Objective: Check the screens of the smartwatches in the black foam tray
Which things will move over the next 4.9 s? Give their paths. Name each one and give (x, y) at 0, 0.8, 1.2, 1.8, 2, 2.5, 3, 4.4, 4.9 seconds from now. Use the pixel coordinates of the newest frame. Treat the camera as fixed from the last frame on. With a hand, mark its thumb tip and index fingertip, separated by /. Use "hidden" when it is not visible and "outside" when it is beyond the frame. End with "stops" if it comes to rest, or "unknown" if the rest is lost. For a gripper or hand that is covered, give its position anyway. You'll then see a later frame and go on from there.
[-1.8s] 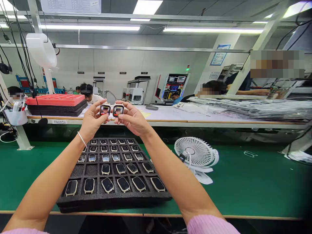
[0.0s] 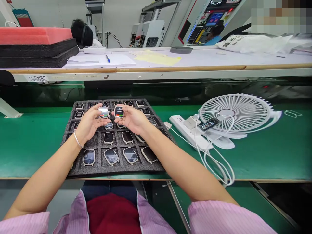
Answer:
left hand: (102, 113)/(103, 104) (107, 115)/(104, 102) (109, 117)/(105, 102) (110, 116)/(105, 102) (108, 116)/(105, 102) (107, 114)/(105, 104) (109, 112)/(107, 107) (109, 117)/(106, 104) (107, 111)/(103, 106)
right hand: (120, 109)/(117, 106) (120, 110)/(117, 102) (118, 117)/(116, 102) (117, 116)/(116, 102) (119, 117)/(116, 102) (117, 113)/(116, 104) (117, 111)/(116, 106) (118, 113)/(117, 104) (118, 110)/(115, 104)

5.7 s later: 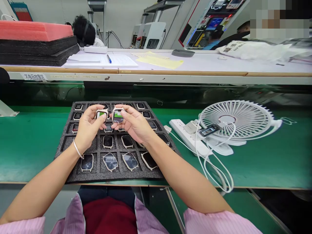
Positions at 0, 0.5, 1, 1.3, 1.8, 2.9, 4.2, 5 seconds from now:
square smartwatch with pale case: (101, 115) (101, 115) (104, 116) (104, 113) (105, 112) (68, 143) stops
square smartwatch with pale case: (118, 115) (120, 116) (121, 115) (122, 115) (122, 114) (88, 141) (87, 146) hidden
square smartwatch with pale case: (108, 141) (108, 141) (108, 141) (108, 141) (108, 141) hidden (98, 115) (100, 120)
square smartwatch with pale case: (127, 141) (127, 141) (127, 141) (127, 141) (127, 141) hidden (114, 116) (113, 122)
left hand: (108, 116)/(103, 108) (108, 118)/(103, 107) (105, 113)/(105, 107) (104, 115)/(103, 102) (107, 120)/(103, 100) (70, 148)/(70, 138) (109, 117)/(105, 112) (108, 122)/(105, 113)
right hand: (120, 112)/(116, 108) (120, 111)/(118, 109) (123, 109)/(120, 107) (123, 108)/(120, 107) (122, 109)/(121, 107) (89, 149)/(86, 137) (115, 112)/(113, 111) (116, 124)/(110, 115)

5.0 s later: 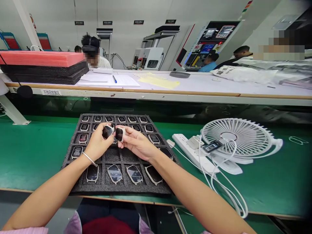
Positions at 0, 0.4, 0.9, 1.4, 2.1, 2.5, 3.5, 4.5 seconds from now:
right hand: (122, 137)/(116, 128) (123, 136)/(115, 127) (124, 137)/(116, 128) (126, 137)/(117, 127) (126, 136)/(118, 127) (126, 136)/(118, 127) (127, 136)/(118, 127) (126, 134)/(123, 125)

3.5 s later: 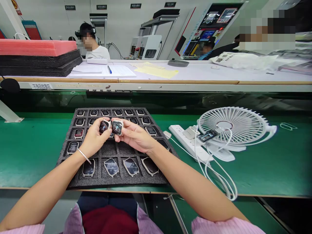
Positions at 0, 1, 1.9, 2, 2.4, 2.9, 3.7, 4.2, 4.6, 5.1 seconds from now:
square smartwatch with pale case: (104, 126) (107, 127) (108, 128) (108, 128) (109, 127) (109, 129) (109, 129) (109, 128) (109, 127) (125, 160)
left hand: (111, 130)/(109, 120) (108, 124)/(108, 118) (111, 129)/(108, 121) (111, 129)/(108, 121) (111, 133)/(108, 120) (109, 127)/(110, 122) (109, 128)/(110, 121) (110, 129)/(110, 121) (111, 129)/(109, 120) (136, 205)/(139, 143)
right hand: (121, 129)/(113, 121) (121, 127)/(118, 118) (120, 130)/(118, 120) (120, 130)/(118, 120) (119, 132)/(118, 119) (120, 125)/(120, 121) (120, 127)/(119, 121) (120, 131)/(119, 121) (119, 129)/(119, 120) (118, 129)/(115, 113)

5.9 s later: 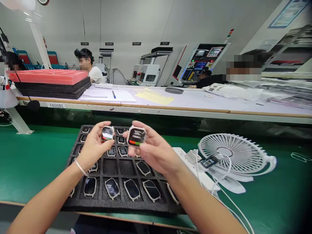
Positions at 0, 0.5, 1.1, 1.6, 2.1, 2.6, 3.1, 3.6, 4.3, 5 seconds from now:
square smartwatch with pale case: (107, 134) (108, 138) (109, 138) (108, 141) (113, 143) (114, 144) (112, 142) (114, 143) (115, 145) (113, 134)
square smartwatch with pale case: (136, 136) (123, 138) (123, 140) (125, 140) (126, 144) (127, 144) (125, 144) (126, 144) (127, 145) (126, 135)
left hand: (116, 141)/(110, 124) (114, 143)/(110, 130) (113, 144)/(111, 132) (114, 146)/(111, 134) (117, 150)/(115, 135) (115, 148)/(116, 134) (115, 149)/(114, 134) (117, 149)/(115, 135) (115, 147)/(117, 137) (111, 132)/(115, 124)
right hand: (140, 148)/(134, 126) (124, 139)/(122, 132) (124, 141)/(121, 134) (125, 145)/(122, 135) (128, 149)/(123, 138) (128, 150)/(124, 137) (128, 152)/(123, 137) (125, 150)/(123, 137) (125, 149)/(124, 139) (129, 129)/(123, 126)

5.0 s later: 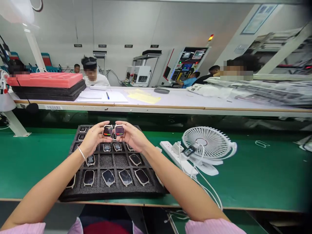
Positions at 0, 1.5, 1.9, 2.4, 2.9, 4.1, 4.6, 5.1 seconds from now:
square smartwatch with pale case: (108, 131) (105, 78) (106, 84) (102, 131) (103, 139) stops
square smartwatch with pale case: (119, 131) (128, 78) (128, 86) (116, 132) (115, 140) (114, 145) (117, 142) (115, 142)
left hand: (106, 128)/(109, 122) (113, 88)/(107, 62) (115, 92)/(109, 69) (106, 135)/(104, 122) (107, 141)/(105, 132) (106, 143)/(104, 134) (106, 142)/(104, 135) (106, 147)/(103, 134)
right hand: (121, 125)/(116, 123) (128, 89)/(125, 66) (127, 93)/(126, 73) (117, 137)/(113, 126) (116, 142)/(112, 135) (115, 139)/(111, 139) (119, 134)/(114, 137) (117, 148)/(113, 136)

